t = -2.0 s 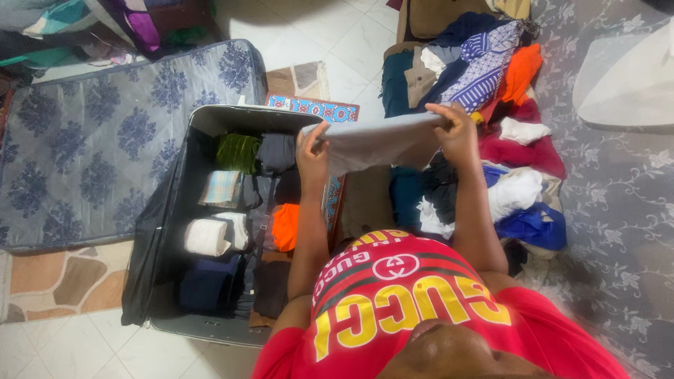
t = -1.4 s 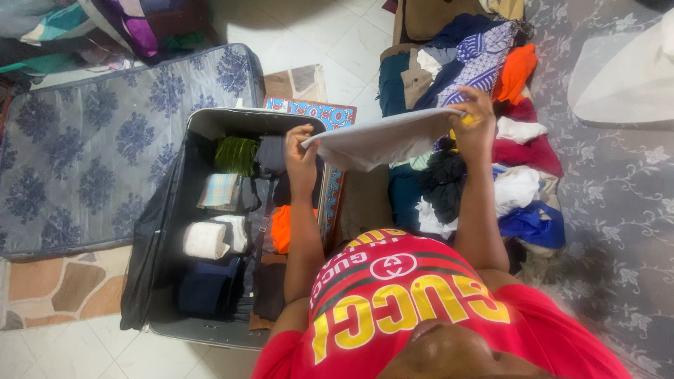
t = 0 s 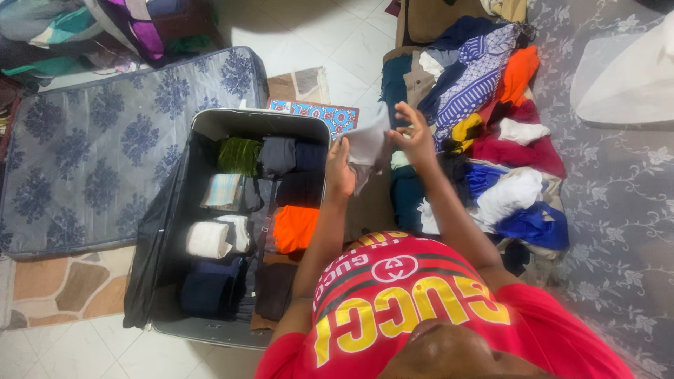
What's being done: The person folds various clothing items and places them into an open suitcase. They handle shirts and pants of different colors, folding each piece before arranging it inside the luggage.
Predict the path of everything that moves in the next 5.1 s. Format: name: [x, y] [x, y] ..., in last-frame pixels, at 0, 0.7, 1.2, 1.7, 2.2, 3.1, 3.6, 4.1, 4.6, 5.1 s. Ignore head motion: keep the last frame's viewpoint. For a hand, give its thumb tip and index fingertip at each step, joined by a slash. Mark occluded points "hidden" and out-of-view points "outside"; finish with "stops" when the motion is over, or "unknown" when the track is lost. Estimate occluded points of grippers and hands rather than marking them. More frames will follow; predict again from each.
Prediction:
light gray garment: [368, 142] [379, 137] [373, 133] [352, 148] [352, 146] [357, 149] [305, 181] [227, 267] [210, 289] [216, 285]
left hand: [344, 139]/[353, 135] [361, 152]/[337, 129] [370, 168]/[351, 141] [347, 154]/[338, 140] [336, 157]/[345, 140] [352, 165]/[348, 155] [305, 189]/[304, 185] [217, 269]/[215, 259] [210, 285]/[210, 281] [237, 265]/[211, 278]
right hand: [387, 135]/[391, 111] [393, 132]/[388, 126] [382, 146]/[381, 135] [370, 156]/[382, 129] [365, 150]/[367, 139] [371, 160]/[372, 142] [362, 170]/[359, 159] [343, 186]/[341, 179] [329, 200]/[328, 195] [337, 189]/[334, 185]

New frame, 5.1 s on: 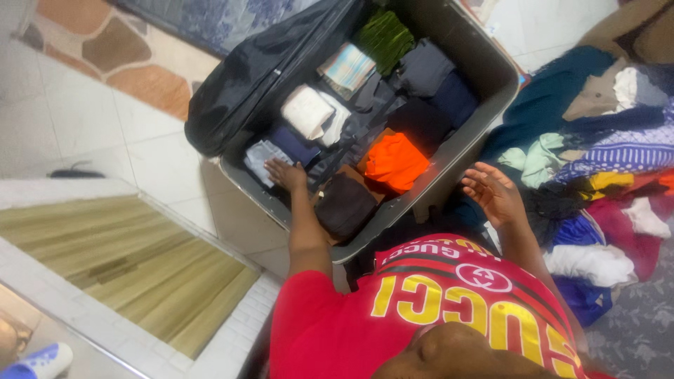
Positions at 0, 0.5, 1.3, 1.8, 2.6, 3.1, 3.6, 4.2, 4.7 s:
red garment with black lettering: [626, 185] [626, 185] [626, 185] [647, 199] outside [651, 253] [535, 196] [545, 188] [558, 174]
left hand: [299, 158]/[268, 153] [355, 150]/[351, 145] [509, 180]/[506, 175] [532, 208]/[525, 205] [532, 204]/[528, 199] [629, 241]/[654, 220] [635, 202]/[648, 200] [598, 158]/[604, 162] [623, 189]/[622, 177]
right hand: [485, 173]/[478, 165] [508, 188]/[498, 179] [647, 240]/[644, 232] outside outside outside [645, 230]/outside [664, 212]/[665, 211] [653, 184]/[644, 176]

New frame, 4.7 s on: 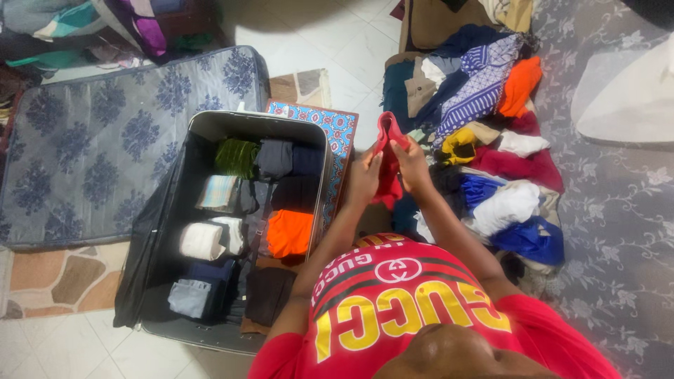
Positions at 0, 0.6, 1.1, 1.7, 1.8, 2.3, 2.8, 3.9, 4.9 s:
red garment with black lettering: [388, 158] [382, 154] [380, 169] [367, 156] [367, 156] [355, 159] [372, 149] [358, 149] [375, 143]
left hand: [379, 156]/[380, 147] [366, 151]/[351, 122] [362, 151]/[370, 146] [345, 146]/[361, 142] [358, 154]/[366, 144] [350, 138]/[352, 134] [352, 142]/[336, 121] [360, 154]/[361, 141] [366, 154]/[349, 141]
right hand: [393, 140]/[390, 137] [389, 143]/[384, 131] [398, 132]/[398, 123] [394, 125]/[397, 120] [387, 131]/[389, 121] [384, 140]/[373, 144] [389, 135]/[377, 131] [367, 151]/[375, 121] [406, 135]/[395, 126]

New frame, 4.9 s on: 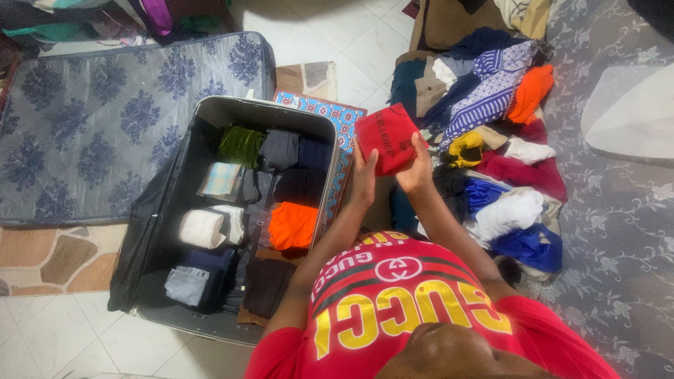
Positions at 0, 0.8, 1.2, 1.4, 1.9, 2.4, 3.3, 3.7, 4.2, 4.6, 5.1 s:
red garment with black lettering: [386, 139] [378, 144] [383, 149] [386, 154] [366, 143] [306, 167] [303, 135] [302, 144] [293, 151] stops
left hand: [375, 150]/[358, 136] [368, 151]/[376, 138] [369, 154]/[375, 141] [362, 154]/[373, 144] [354, 165]/[361, 152] [303, 170]/[302, 166] [301, 128]/[300, 131] [315, 153]/[302, 130] [296, 151]/[290, 141] [282, 169]/[284, 165] [317, 171]/[320, 166]
right hand: [417, 134]/[407, 124] [406, 142]/[417, 120] [405, 137]/[402, 129] [404, 146]/[398, 139] [381, 146]/[384, 133] [336, 177]/[341, 162] [351, 215]/[352, 214] [348, 211]/[350, 211] [351, 203]/[351, 200] [374, 194]/[373, 191] [437, 174]/[432, 168]

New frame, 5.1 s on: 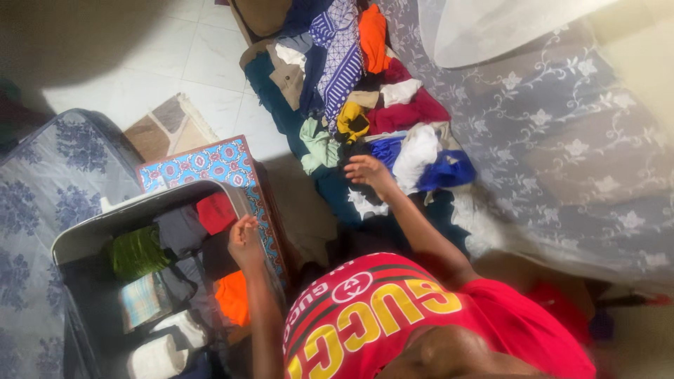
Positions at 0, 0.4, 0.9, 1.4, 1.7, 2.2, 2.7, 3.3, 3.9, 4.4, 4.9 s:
black garment with snaps: [370, 82] [370, 82] [395, 68] [420, 46] [437, 31] [397, 61] [320, 140] [209, 213] [255, 172] [306, 179] [303, 154]
left hand: [247, 224]/[248, 216] [287, 211]/[287, 203] [307, 204]/[305, 200] [312, 195]/[309, 191] [306, 197]/[304, 190] [292, 161]/[293, 149] [256, 179]/[250, 164] [244, 172]/[235, 157] [221, 215]/[229, 193] [221, 220]/[237, 192] [159, 196]/[165, 181]
right hand: [360, 165]/[352, 160] [397, 108]/[390, 105] [396, 60]/[402, 50] [441, 33]/[446, 33] [479, 1]/outside [449, 20]/outside [390, 57]/[392, 19] [285, 293]/[273, 291] [296, 163]/[298, 158] [348, 108]/[318, 100] [368, 91]/[365, 89]

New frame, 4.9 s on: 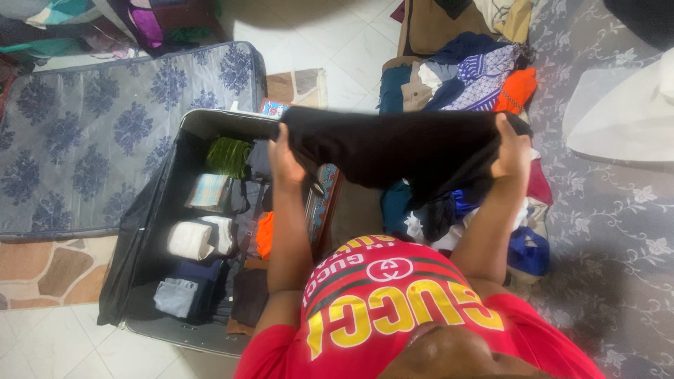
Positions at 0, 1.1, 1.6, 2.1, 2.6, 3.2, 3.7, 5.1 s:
black garment with snaps: [405, 149] [399, 144] [396, 160] [383, 142] [363, 132] [362, 170] [346, 160] [379, 134]
left hand: [281, 124]/[290, 116] [271, 133]/[267, 121] [269, 130]/[276, 127] [354, 132]/[360, 132] [364, 135]/[365, 133] [340, 133]/[346, 130] [298, 130]/[305, 126] [377, 143]/[371, 125]
right hand: [500, 116]/[496, 115] [531, 129]/[532, 115] [529, 116]/[511, 114] [403, 120]/[402, 125] [370, 138]/[363, 135] [385, 162]/[386, 141] [399, 163]/[404, 153] [382, 139]/[383, 131]

